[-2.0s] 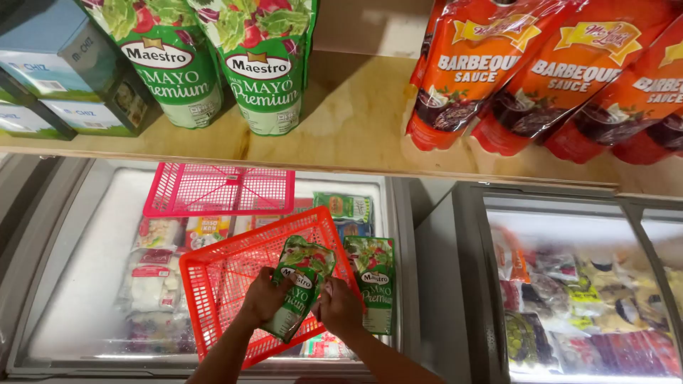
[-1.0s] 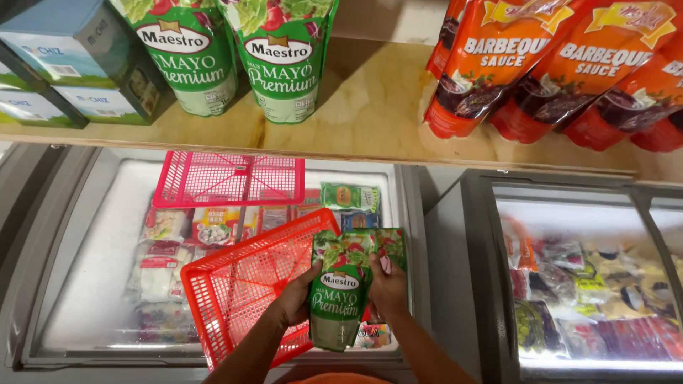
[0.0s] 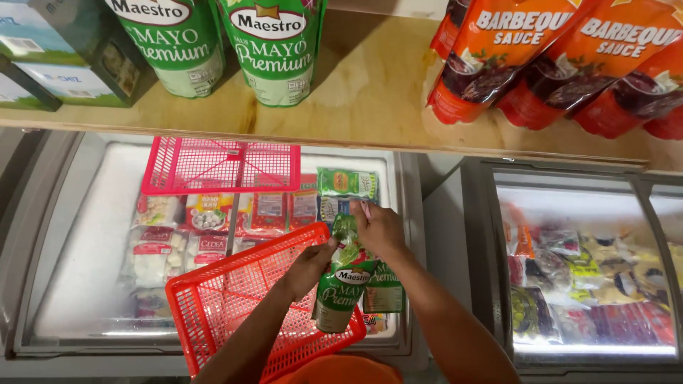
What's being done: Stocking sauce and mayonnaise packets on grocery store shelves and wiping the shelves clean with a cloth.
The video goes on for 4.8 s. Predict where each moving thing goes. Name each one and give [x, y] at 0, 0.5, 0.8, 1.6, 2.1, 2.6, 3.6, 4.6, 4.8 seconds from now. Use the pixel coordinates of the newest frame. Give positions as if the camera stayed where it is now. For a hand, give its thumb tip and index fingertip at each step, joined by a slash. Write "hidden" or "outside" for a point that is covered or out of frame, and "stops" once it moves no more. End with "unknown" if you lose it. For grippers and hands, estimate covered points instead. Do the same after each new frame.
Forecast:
green Maestro mayo pouch: [346, 277] [327, 209] [318, 217] [338, 257] [334, 226] [314, 222] [330, 215] [331, 211] [338, 204]
small pink cloth: [366, 210] hidden hidden hidden [331, 231] hidden hidden hidden hidden
left hand: [334, 243]/[344, 258] [295, 194]/[322, 198] [267, 191]/[298, 179] [311, 216]/[364, 221] [300, 207]/[346, 204] [275, 201]/[321, 186] [308, 192]/[338, 188] [311, 201]/[345, 192] [310, 194]/[352, 188]
right hand: [352, 204]/[356, 210] [316, 263]/[311, 243] [383, 225]/[369, 222] [352, 205]/[343, 187] [319, 274]/[308, 252] [330, 264]/[335, 237] [355, 229]/[356, 223] [335, 243]/[338, 238] [334, 238]/[339, 224]

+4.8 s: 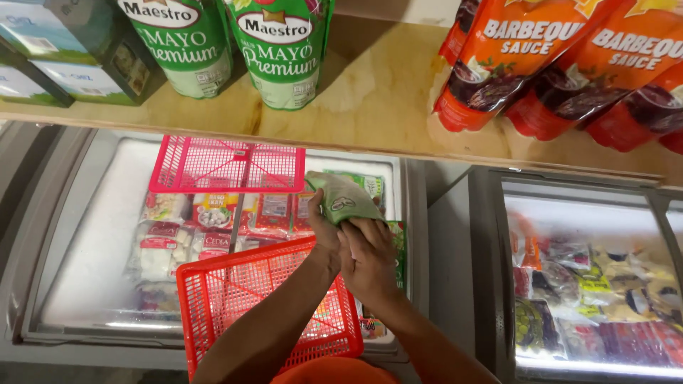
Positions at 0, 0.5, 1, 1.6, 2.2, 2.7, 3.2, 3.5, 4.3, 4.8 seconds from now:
green Maestro mayo pouch: [345, 199] [339, 190] [323, 192] [304, 196] [377, 132] [402, 61] [396, 47] [382, 43] [389, 24] [400, 26]
green Maestro mayo pouch: [277, 49] [277, 49] [277, 49] [277, 49] [277, 49] [277, 49] [277, 49] [277, 49] [275, 6] [273, 23]
small pink cloth: hidden hidden hidden hidden [375, 220] [407, 173] hidden hidden [384, 98] hidden
left hand: [317, 188]/[359, 183] [312, 175]/[351, 168] [276, 180]/[330, 161] [254, 207]/[284, 153] [394, 103]/[315, 30] [431, 31]/outside [403, 38]/outside [363, 119]/[328, 41] [332, 78]/[294, 30] [309, 90]/[229, 22]
right hand: [339, 233]/[345, 219] [358, 244]/[355, 226] [357, 242]/[357, 235] [352, 249]/[353, 233] [390, 195]/[381, 174] [383, 162]/[379, 158] [353, 143]/[404, 101] [365, 124]/[400, 93] [360, 89]/[419, 64] [357, 77]/[447, 46]

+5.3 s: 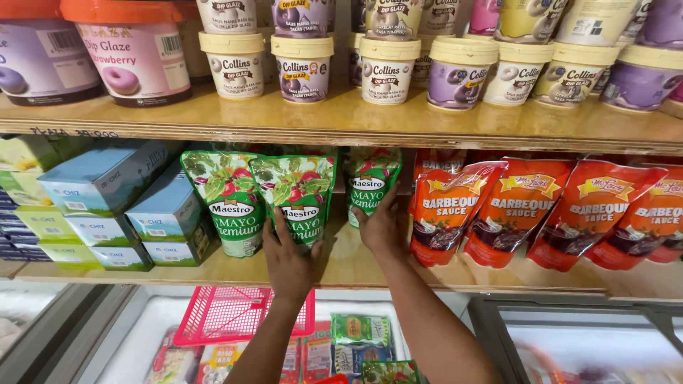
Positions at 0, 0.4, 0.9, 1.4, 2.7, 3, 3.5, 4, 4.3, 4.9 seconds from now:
green Maestro mayo pouch: [371, 183] [361, 182] [354, 184] [354, 214] [354, 214] [354, 214] hidden hidden hidden hidden
green Maestro mayo pouch: [388, 373] [388, 373] [388, 373] [388, 373] [388, 373] outside [431, 349] [424, 370] [409, 348] [379, 339]
green Maestro mayo pouch: [298, 203] [298, 202] [297, 203] [314, 262] stops
red plastic basket: [334, 380] [334, 380] [334, 380] [334, 380] outside outside outside outside stops
small pink cloth: hidden hidden [364, 215] [370, 230] hidden hidden hidden [455, 365] [419, 352] [395, 379]
left hand: [322, 243]/[272, 210] [325, 243]/[273, 209] [324, 244]/[272, 211] [322, 242]/[276, 216] [347, 383]/[352, 366] [352, 380]/[357, 363] [365, 362]/[369, 350] [394, 323]/[394, 317] [361, 364]/[393, 375] [342, 356]/[366, 353]
right hand: [355, 209]/[405, 184] [350, 209]/[386, 179] [347, 211]/[367, 185] [367, 237]/[381, 203] [386, 380]/[409, 350] [392, 379]/[401, 364] [410, 358]/[414, 353] [430, 361]/[435, 358] [400, 351]/[403, 355] outside/[377, 357]

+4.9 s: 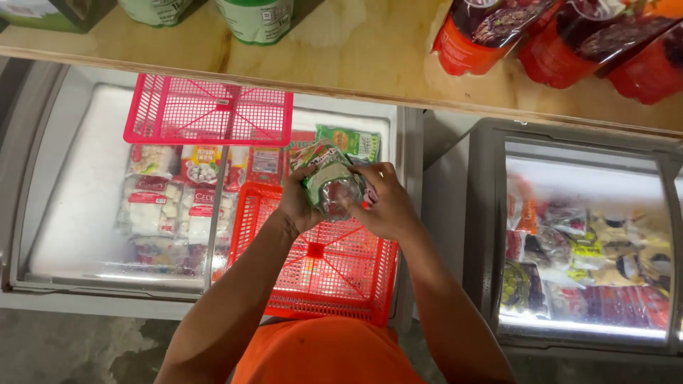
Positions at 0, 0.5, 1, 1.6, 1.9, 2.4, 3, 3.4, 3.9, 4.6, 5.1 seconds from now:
green Maestro mayo pouch: [331, 179] [374, 170] [358, 159] [356, 162] [354, 161] [323, 190] [333, 162] [341, 175] [341, 186] [335, 162] [357, 157]
small pink cloth: [369, 193] [387, 181] [384, 187] [346, 194] [326, 203] [351, 200] [378, 195] [391, 193] [383, 183] [368, 164] [379, 158]
left hand: [312, 164]/[341, 163] [353, 183]/[325, 147] [333, 183]/[331, 155] [327, 165]/[345, 164] [314, 162]/[339, 159] [305, 176]/[324, 170] [269, 194]/[284, 181] [307, 189]/[316, 172] [323, 192]/[326, 170] [306, 159]/[339, 156] [332, 162]/[347, 152]
right hand: [346, 203]/[352, 169] [371, 176]/[378, 177] [379, 188]/[383, 176] [343, 187]/[351, 186] [322, 197]/[327, 190] [344, 173]/[338, 151] [374, 182]/[382, 184] [375, 173]/[382, 176] [353, 163]/[361, 140] [323, 196]/[321, 167] [375, 175]/[368, 174]

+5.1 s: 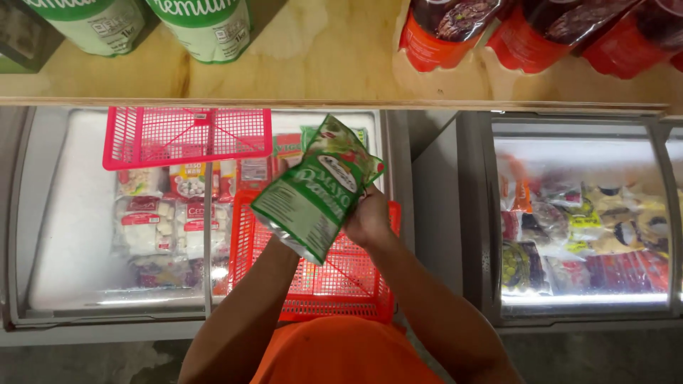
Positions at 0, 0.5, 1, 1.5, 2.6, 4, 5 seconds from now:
green Maestro mayo pouch: [318, 188] [331, 188] [325, 201] [330, 219] [345, 200] outside outside
small pink cloth: [362, 167] [372, 159] [383, 152] [365, 147] [374, 154] outside [355, 10]
left hand: [317, 174]/[333, 161] [324, 174]/[344, 173] [312, 178]/[346, 176] [311, 176]/[343, 175] [324, 179]/[311, 134] outside [299, 27]/outside
right hand: [363, 181]/[355, 181] [375, 175]/[357, 162] [331, 174]/[328, 146] [340, 173]/[332, 152] [352, 156]/[375, 165] outside [306, 28]/outside

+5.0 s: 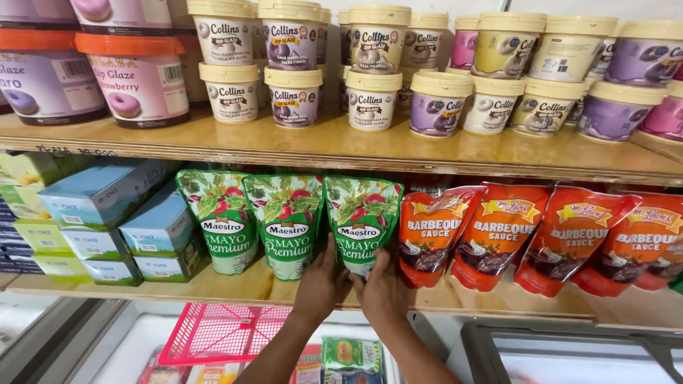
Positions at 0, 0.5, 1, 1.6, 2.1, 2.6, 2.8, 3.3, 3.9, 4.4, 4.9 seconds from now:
small pink cloth: [380, 268] [373, 272] [373, 272] [373, 272] [372, 272] [368, 272] [367, 273] [386, 292] hidden hidden hidden
left hand: [348, 275]/[327, 233] [342, 265]/[330, 234] [311, 262]/[269, 226] [312, 264]/[266, 229] [312, 264]/[266, 228] [313, 264]/[267, 229] [312, 264]/[265, 229] [305, 271]/[266, 247] outside outside outside/[387, 381]
right hand: [351, 275]/[379, 250] [354, 273]/[383, 249] [354, 272]/[385, 244] [352, 273]/[385, 243] [350, 273]/[377, 246] [344, 275]/[372, 258] [342, 274]/[371, 253] [371, 285]/[384, 264] outside outside/[418, 383] outside/[437, 381]

